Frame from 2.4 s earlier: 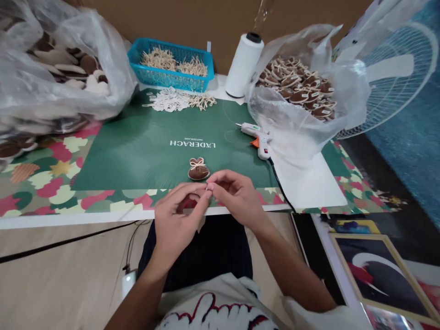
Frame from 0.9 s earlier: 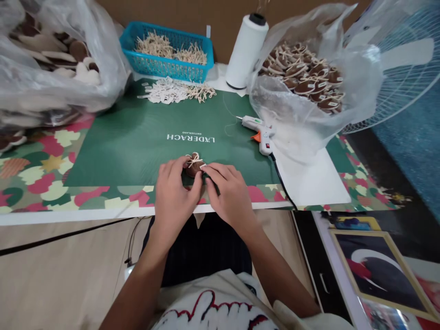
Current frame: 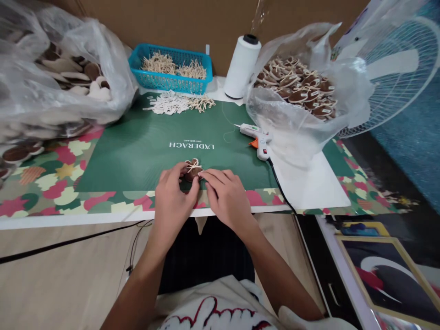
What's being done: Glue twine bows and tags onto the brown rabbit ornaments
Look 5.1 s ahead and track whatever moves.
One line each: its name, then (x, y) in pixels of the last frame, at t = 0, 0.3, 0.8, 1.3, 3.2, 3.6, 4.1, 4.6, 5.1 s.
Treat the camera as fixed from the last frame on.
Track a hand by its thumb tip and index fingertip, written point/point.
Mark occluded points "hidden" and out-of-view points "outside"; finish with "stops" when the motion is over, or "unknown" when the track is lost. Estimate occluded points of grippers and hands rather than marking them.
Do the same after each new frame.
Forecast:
brown rabbit ornament: (192, 171) (196, 172) (197, 174) (199, 179) hidden hidden hidden hidden hidden
brown rabbit ornament: hidden hidden hidden hidden hidden outside (185, 177) stops
white hot glue gun: (256, 137) (256, 137) (256, 137) (256, 137) (253, 128) (255, 143) (224, 167) (220, 168) (219, 167)
left hand: (196, 177)/(192, 165) (195, 180)/(189, 166) (207, 182)/(193, 162) (213, 187)/(198, 168) unknown
right hand: (209, 183)/(199, 174) (205, 176)/(204, 173) (205, 183)/(206, 181) (200, 175)/(200, 178) (252, 143)/(259, 147) (255, 165)/(252, 160) (235, 192)/(226, 183) (231, 193)/(225, 187) (231, 191)/(227, 187)

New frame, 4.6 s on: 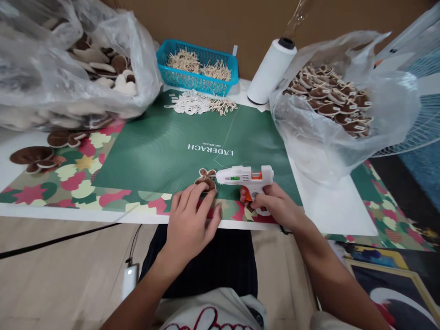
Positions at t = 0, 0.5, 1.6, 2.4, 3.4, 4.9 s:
white hot glue gun: (249, 180) (249, 179) (257, 189) (262, 189) (284, 163) (279, 166)
right hand: (251, 205)/(244, 197) (251, 203)/(247, 198) (260, 214)/(254, 207) (263, 213)/(260, 212) (284, 179)/(301, 189) (213, 161)/(212, 163)

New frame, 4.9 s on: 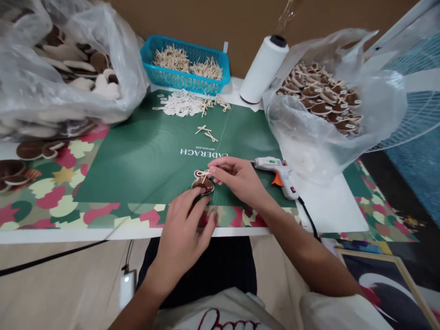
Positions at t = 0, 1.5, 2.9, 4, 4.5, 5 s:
left hand: (210, 212)/(213, 200) (199, 179)/(204, 179) (195, 192)/(194, 175) (203, 193)/(202, 175) stops
right hand: (209, 169)/(207, 170) (203, 174)/(208, 181) (185, 112)/(182, 113) (217, 180)/(218, 186) (225, 190)/(215, 186) (226, 193)/(211, 185)

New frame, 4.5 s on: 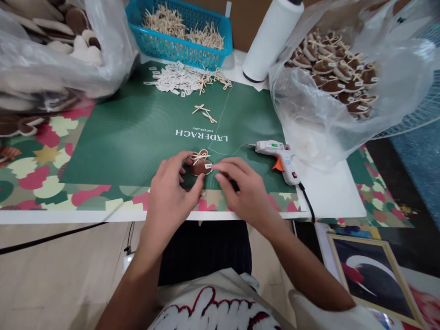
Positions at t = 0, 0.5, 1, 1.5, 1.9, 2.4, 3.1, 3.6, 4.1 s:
brown rabbit ornament: (201, 164) (203, 164) (201, 163) (204, 162) (203, 164) (197, 162) (196, 177) (184, 178) (180, 194)
twine bow: (200, 158) (201, 156) (199, 156) (200, 156) (200, 157) (195, 155) (189, 164) (179, 165) (178, 181)
small white tag: (208, 166) (209, 168) (209, 164) (210, 165) (210, 165) (205, 164) (209, 181) (197, 181) (191, 195)
left hand: (199, 175)/(197, 157) (199, 175)/(197, 157) (199, 173)/(196, 156) (200, 172)/(192, 154) (200, 173)/(191, 154) (196, 172)/(189, 156) (196, 186)/(175, 162) (188, 182)/(166, 165) (189, 190)/(166, 174)
right hand: (221, 172)/(211, 169) (222, 176)/(206, 168) (217, 180)/(203, 166) (227, 170)/(217, 167) (211, 171)/(209, 171) (238, 247)/(247, 259) (197, 186)/(196, 189) (218, 219)/(211, 223) unknown

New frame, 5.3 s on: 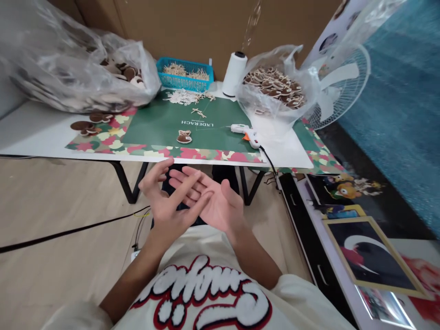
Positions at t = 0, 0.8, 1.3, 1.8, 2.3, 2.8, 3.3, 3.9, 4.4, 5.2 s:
left hand: (204, 190)/(198, 173) (169, 190)/(180, 187) (198, 224)/(202, 206) (196, 209)/(202, 199) (184, 197)/(186, 201) (161, 176)/(156, 192) (183, 187)/(182, 196) (206, 194)/(210, 189) (215, 188)/(211, 190) (189, 192)/(190, 191)
right hand: (225, 175)/(185, 170) (179, 227)/(187, 165) (181, 212)/(184, 168) (178, 217)/(153, 197) (181, 223)/(155, 215) (198, 245)/(182, 228) (198, 214)/(197, 193) (241, 164)/(239, 172) (233, 177)/(223, 189) (197, 204)/(193, 213)

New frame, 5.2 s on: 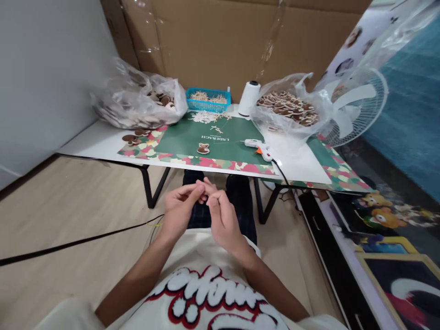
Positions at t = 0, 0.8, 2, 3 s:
left hand: (206, 188)/(207, 190) (198, 193)/(200, 181) (182, 189)/(181, 186) (190, 216)/(187, 216)
right hand: (212, 198)/(208, 207) (212, 205)/(207, 210) (227, 204)/(221, 211) (195, 201)/(195, 204)

